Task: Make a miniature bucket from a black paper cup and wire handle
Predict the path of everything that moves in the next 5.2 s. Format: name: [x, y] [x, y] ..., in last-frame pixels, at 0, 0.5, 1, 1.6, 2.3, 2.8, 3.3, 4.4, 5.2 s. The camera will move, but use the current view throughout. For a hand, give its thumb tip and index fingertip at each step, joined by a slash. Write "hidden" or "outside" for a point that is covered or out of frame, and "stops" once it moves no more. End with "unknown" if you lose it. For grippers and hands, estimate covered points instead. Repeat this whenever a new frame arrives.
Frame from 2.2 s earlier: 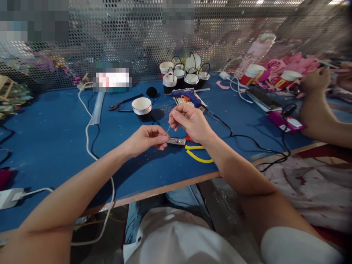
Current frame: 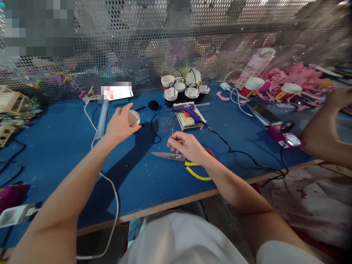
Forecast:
thin metal wire: [173, 136] [170, 136] [155, 131] [152, 132] [152, 133] [152, 133] [152, 134] [151, 138] [151, 137]
black paper cup with white inside: [133, 120] [124, 126] stops
blue hot glue gun: [189, 110] [189, 110] [188, 110] [194, 107] [193, 128] stops
left hand: [142, 127]/[134, 105] [172, 138]/[175, 136] [155, 131]/[160, 130] [154, 131]/[155, 131] stops
right hand: [170, 141]/[170, 146] [168, 138]/[167, 142] [193, 117]/[194, 116] [186, 119]/[189, 123] [181, 134]/[183, 133] [181, 134]/[183, 134] [182, 133]/[183, 133] [185, 135]/[183, 135] [184, 136]/[182, 135]

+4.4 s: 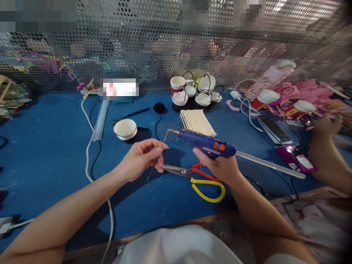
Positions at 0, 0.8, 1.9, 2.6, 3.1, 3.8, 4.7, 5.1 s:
thin metal wire: [159, 153] [159, 153] [161, 152] [199, 129] [196, 136] [190, 145] [184, 151] [183, 152]
blue hot glue gun: [208, 144] [206, 143] [200, 118] [207, 125] stops
black yarn strand: [157, 130] [157, 130] [157, 130] [161, 142] [159, 142] [176, 149] stops
left hand: [165, 149]/[166, 149] [163, 148]/[165, 148] [166, 148]/[165, 146] [161, 141]/[166, 140] [159, 151]/[160, 153] [178, 150]/[177, 144] [177, 152]/[176, 151] [176, 153]/[175, 152]
right hand: [197, 152]/[194, 151] [196, 152]/[193, 151] [197, 120]/[201, 121] [199, 130]/[197, 130] [195, 139]/[195, 139] [192, 147]/[189, 144] [190, 149]/[185, 155] [188, 152]/[184, 157]

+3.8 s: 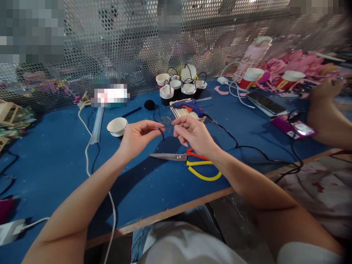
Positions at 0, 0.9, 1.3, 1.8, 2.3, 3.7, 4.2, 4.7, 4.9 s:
thin metal wire: [174, 125] [169, 132] [168, 133] [167, 133] [166, 134] [165, 140] [166, 139] [166, 143] [166, 143]
black yarn strand: [162, 132] [163, 132] [163, 133] [164, 134] [164, 134] [162, 138] [163, 138] [164, 142] [163, 142]
left hand: [162, 132]/[162, 128] [162, 134]/[161, 133] [162, 135]/[161, 134] [162, 135]/[161, 136] [162, 136]/[161, 136] [161, 137]/[161, 139] [161, 138]/[161, 139] stops
right hand: [176, 127]/[173, 125] [173, 128]/[172, 136] [172, 131]/[171, 138] [171, 133]/[171, 137] [169, 135]/[169, 138] [170, 142]/[169, 147] [169, 142]/[169, 145] [172, 144]/[169, 148] [171, 146]/[170, 150]

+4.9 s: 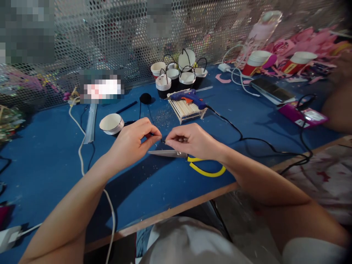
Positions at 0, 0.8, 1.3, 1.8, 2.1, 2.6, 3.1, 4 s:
thin metal wire: [163, 140] [164, 141] [165, 138] [166, 134] [164, 141] [167, 140] [167, 133] [165, 139]
right hand: [169, 142]/[168, 147] [169, 146]/[168, 151] [171, 139]/[170, 145] [171, 135]/[169, 139] [169, 146]/[168, 151] [171, 144]/[170, 149] [172, 136]/[170, 140] [170, 140]/[169, 145]

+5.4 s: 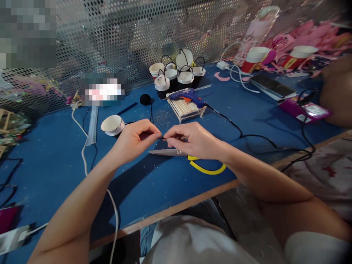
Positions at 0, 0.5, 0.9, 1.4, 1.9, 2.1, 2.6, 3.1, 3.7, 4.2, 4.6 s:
thin metal wire: [163, 138] [166, 136] [163, 140] [163, 132] [161, 142] [163, 132] [162, 143] [165, 132] [165, 129] [162, 142] [164, 126]
black yarn strand: [161, 137] [164, 136] [160, 139] [161, 132] [159, 140] [160, 132] [160, 143] [164, 133] [162, 129] [160, 140] [162, 125]
left hand: [161, 136]/[160, 138] [162, 138]/[163, 140] [160, 136]/[158, 139] [164, 137]/[159, 141] [159, 136]/[158, 138] [161, 135]/[158, 138] [160, 138]/[160, 140] [163, 139]/[164, 141] [162, 134]/[161, 137] [161, 135]/[159, 138] [161, 129]/[161, 128]
right hand: [170, 140]/[165, 142] [173, 136]/[168, 139] [170, 140]/[167, 145] [170, 132]/[164, 133] [168, 142]/[164, 146] [168, 135]/[166, 136] [167, 143]/[165, 148] [171, 134]/[168, 137] [168, 131]/[167, 133] [168, 142]/[167, 145] [167, 129]/[168, 129]

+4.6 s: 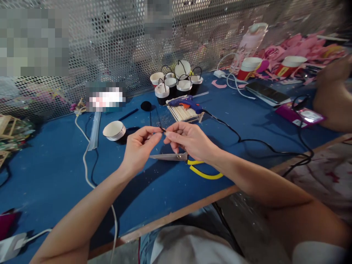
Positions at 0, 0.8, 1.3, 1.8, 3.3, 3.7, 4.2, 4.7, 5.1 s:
thin metal wire: [164, 131] [164, 141] [163, 145] [163, 145] [165, 145] [165, 140] [154, 142] [156, 148] [156, 147]
black yarn strand: [162, 130] [158, 141] [159, 141] [160, 144] [162, 145] [162, 140] [151, 143] [152, 149] [153, 148]
left hand: [161, 134]/[161, 133] [172, 147]/[168, 148] [170, 146]/[165, 147] [171, 149]/[167, 149] [167, 148]/[164, 149] [168, 141]/[162, 146] [161, 149]/[156, 148] [160, 155]/[157, 151] [161, 153]/[159, 150]
right hand: [167, 134]/[168, 134] [166, 138]/[163, 138] [171, 133]/[163, 135] [163, 141]/[176, 150] [164, 140]/[170, 144] [163, 137]/[168, 141] [153, 139]/[163, 144] [156, 144]/[161, 145] [155, 143]/[164, 146]

